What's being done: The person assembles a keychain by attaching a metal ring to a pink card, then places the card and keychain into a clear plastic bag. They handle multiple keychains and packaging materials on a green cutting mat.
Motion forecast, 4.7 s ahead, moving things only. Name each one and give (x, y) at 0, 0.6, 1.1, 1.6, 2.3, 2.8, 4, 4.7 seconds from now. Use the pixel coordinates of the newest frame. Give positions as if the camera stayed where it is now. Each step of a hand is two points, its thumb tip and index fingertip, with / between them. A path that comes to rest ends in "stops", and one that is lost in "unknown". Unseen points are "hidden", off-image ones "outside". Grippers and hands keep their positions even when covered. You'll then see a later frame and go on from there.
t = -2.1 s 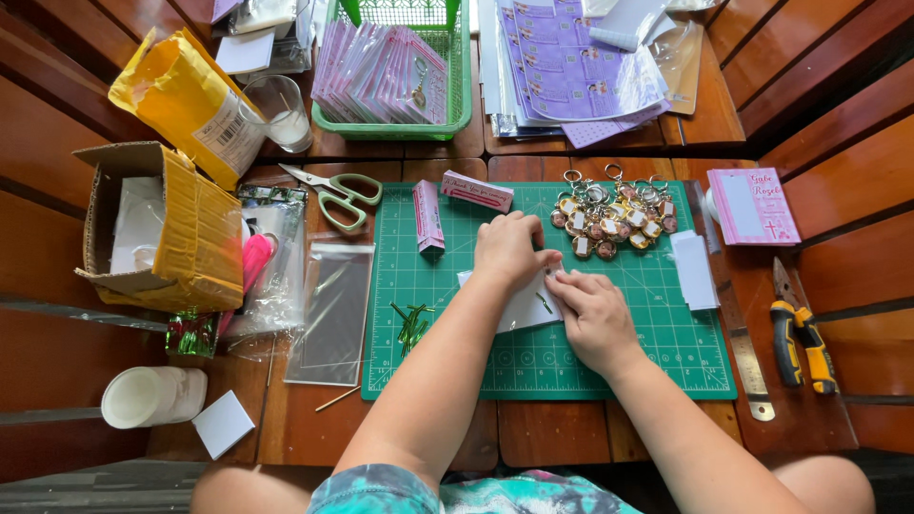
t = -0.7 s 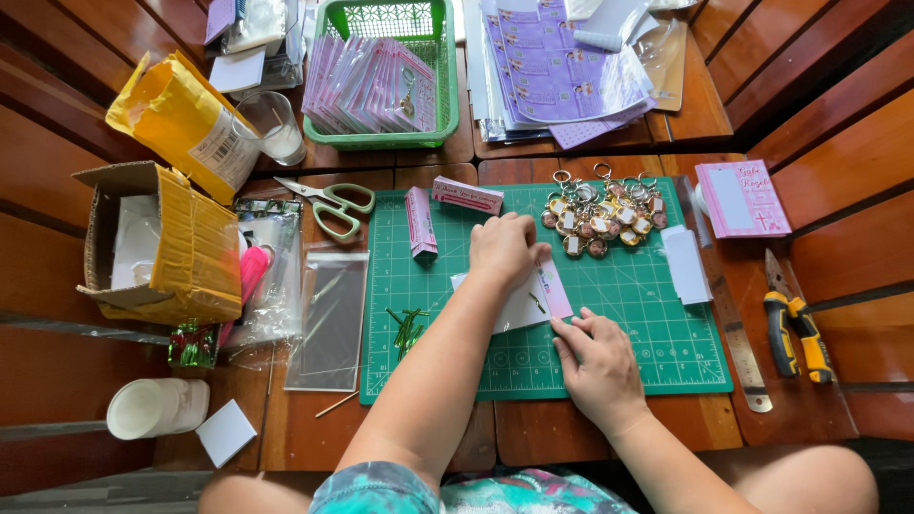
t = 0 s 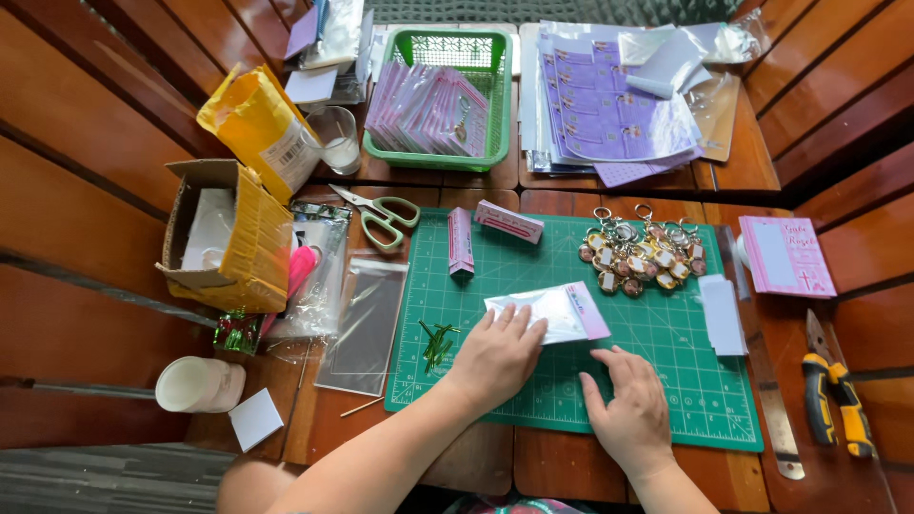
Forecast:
pink keychain card in clear bag: (547, 316) (491, 101) (470, 101) (464, 115) stops
left hand: (538, 348)/(543, 319) (460, 104)/(468, 125) (465, 110)/(469, 111) (458, 144)/(447, 134) (388, 287)/(387, 282) (429, 316)/(394, 319) (420, 322)/(412, 323) (521, 309)/(515, 297)
right hand: (585, 378)/(594, 353) (584, 379)/(591, 358) (582, 376)/(588, 365) (582, 376)/(588, 363) (582, 380)/(588, 365) (583, 379)/(588, 365) (581, 379)/(586, 365) (553, 330)/(547, 315)

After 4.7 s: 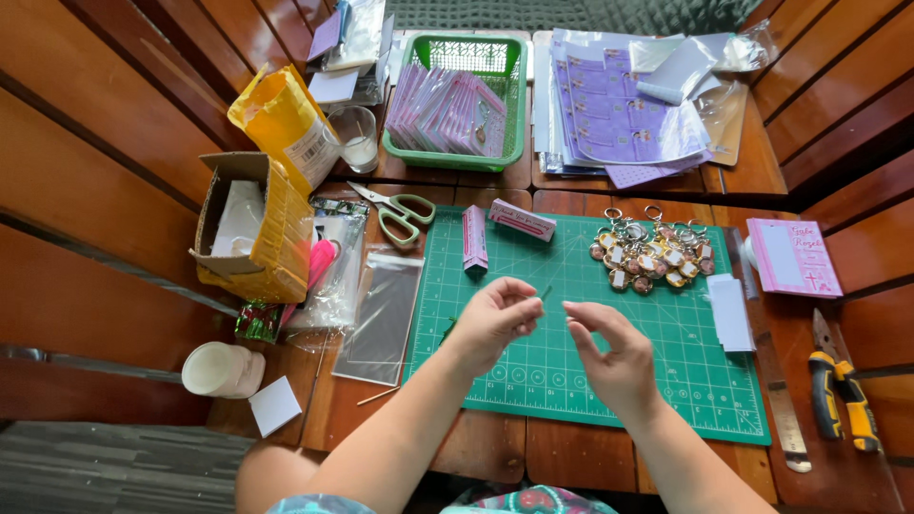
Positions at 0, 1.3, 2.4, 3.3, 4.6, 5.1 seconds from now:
green twist tie: (544, 294) (561, 305) (574, 291) (577, 296) (634, 319) (635, 319)
left hand: (538, 303)/(531, 292) (568, 317)/(569, 289) (580, 305)/(574, 282) (574, 296)/(576, 285) (621, 212)/(622, 211) (633, 215)/(619, 211)
right hand: (570, 323)/(565, 308) (559, 314)/(561, 308) (573, 304)/(576, 300) (578, 298)/(579, 295) (642, 313)/(641, 303) (642, 314)/(642, 303)

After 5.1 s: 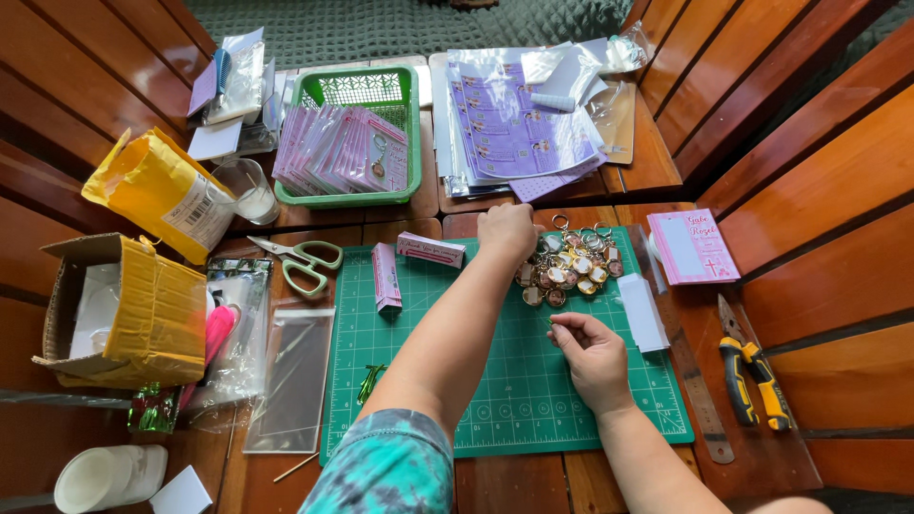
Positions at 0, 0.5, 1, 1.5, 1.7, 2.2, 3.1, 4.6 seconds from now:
green twist tie: (550, 333) (551, 324) (553, 326) (559, 319) (554, 303) (501, 293) (533, 299) (588, 300)
metal keychain with round pendant: (536, 240) (535, 233) (534, 225) (482, 278) (481, 301) (493, 316) (529, 325) (592, 330)
left hand: (540, 226)/(528, 223) (544, 226)/(542, 230) (533, 202)/(537, 197) (475, 256)/(490, 243) (479, 282)/(495, 272) (496, 304)/(510, 302) (532, 330)/(529, 312) (599, 357)/(598, 339)
right hand: (555, 327)/(554, 316) (558, 324)/(556, 313) (558, 325)/(556, 315) (568, 315)/(567, 306) (563, 304)/(563, 293) (517, 294)/(509, 293) (541, 305)/(539, 302) (597, 302)/(592, 306)

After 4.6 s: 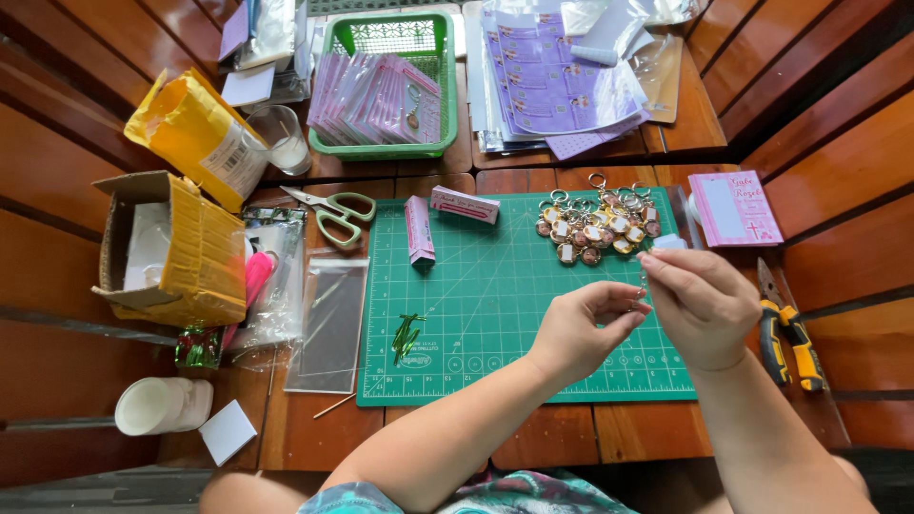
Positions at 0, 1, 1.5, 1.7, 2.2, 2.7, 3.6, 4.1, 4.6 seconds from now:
green twist tie: (640, 257) (751, 264) (810, 268) (813, 265) hidden hidden (549, 254) hidden hidden
metal keychain with round pendant: (644, 287) (781, 302) (778, 292) (779, 288) (749, 293) (618, 279) (552, 290) (560, 276) (566, 279)
pink printed backing card: (734, 208) (734, 208) (747, 203) (759, 192) (746, 181) (610, 258) (562, 269) (568, 262) (562, 276)
left hand: (642, 317)/(641, 299) (726, 207)/(707, 170) (726, 210)/(725, 165) (734, 185)/(736, 165) (734, 193)/(732, 181) (586, 237)/(606, 225) (538, 256)/(559, 224) (551, 259)/(566, 220) (552, 243)/(562, 233)
right hand: (648, 260)/(644, 263) (811, 274)/(828, 290) (797, 273)/(816, 284) (801, 269)/(826, 282) (769, 276)/(790, 284) (626, 253)/(631, 262) (555, 260)/(550, 273) (563, 249)/(556, 262) (571, 240)/(564, 244)

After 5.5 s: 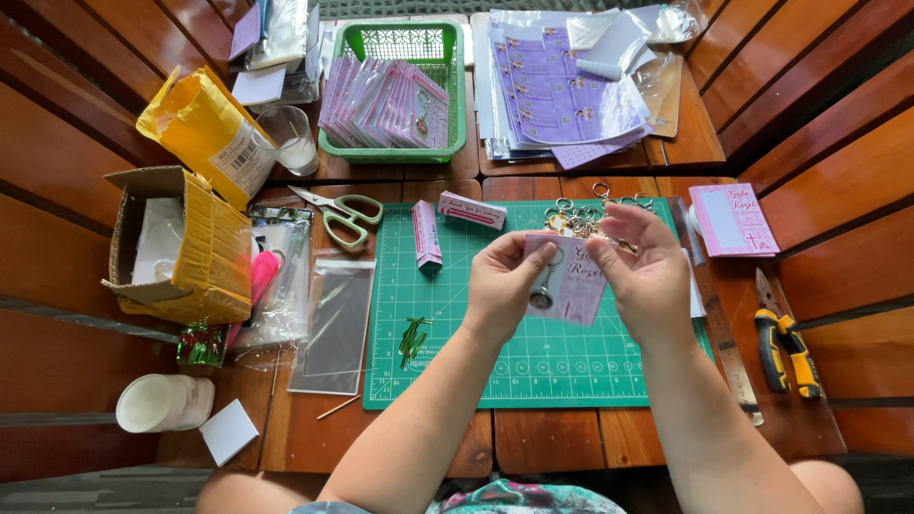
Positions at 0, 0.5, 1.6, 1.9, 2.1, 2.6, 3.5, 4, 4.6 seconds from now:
left hand: (558, 246)/(554, 237) (561, 251)/(557, 243) (567, 262)/(557, 248) (565, 260)/(557, 247) (566, 260)/(557, 246) (566, 264)/(556, 245) (570, 273)/(557, 256) (564, 278)/(550, 257) (560, 277)/(559, 268)
right hand: (587, 241)/(608, 207) (561, 268)/(580, 245) (559, 260)/(561, 235) (562, 260)/(565, 237) (554, 263)/(558, 236) (566, 269)/(566, 258) (561, 278)/(560, 262) (564, 282)/(559, 276) (570, 277)/(568, 274)

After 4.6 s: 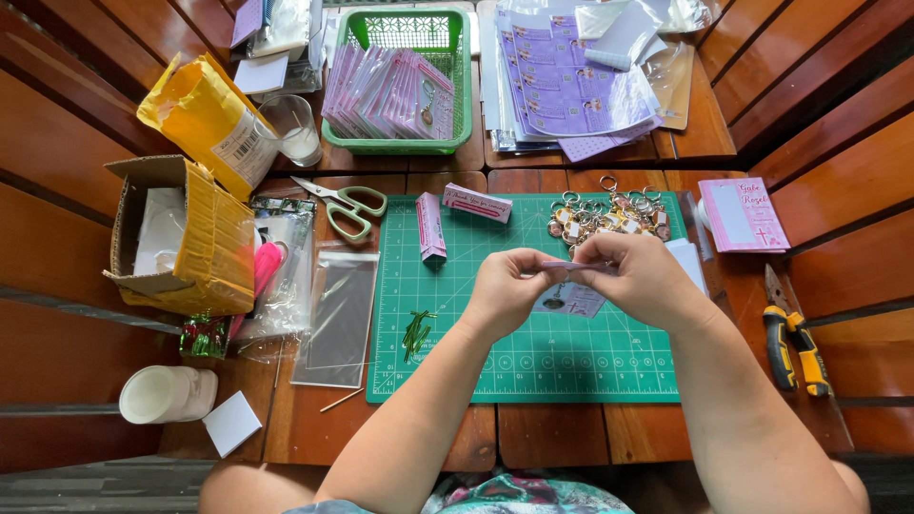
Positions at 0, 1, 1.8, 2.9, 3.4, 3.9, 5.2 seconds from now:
metal keychain with round pendant: (557, 293) (538, 283) (517, 309) stops
pink printed backing card: (573, 290) (553, 277) (531, 306) stops
left hand: (567, 272)/(565, 263) (534, 244)/(533, 248) (512, 289)/(518, 286) (508, 292)/(507, 287) (521, 314)/(528, 310) (526, 320)/(529, 315) (526, 319)/(528, 320)
right hand: (577, 273)/(574, 270) (573, 271)/(580, 221) (526, 345)/(514, 326) (534, 337)/(527, 317) (533, 329)/(526, 307) stops

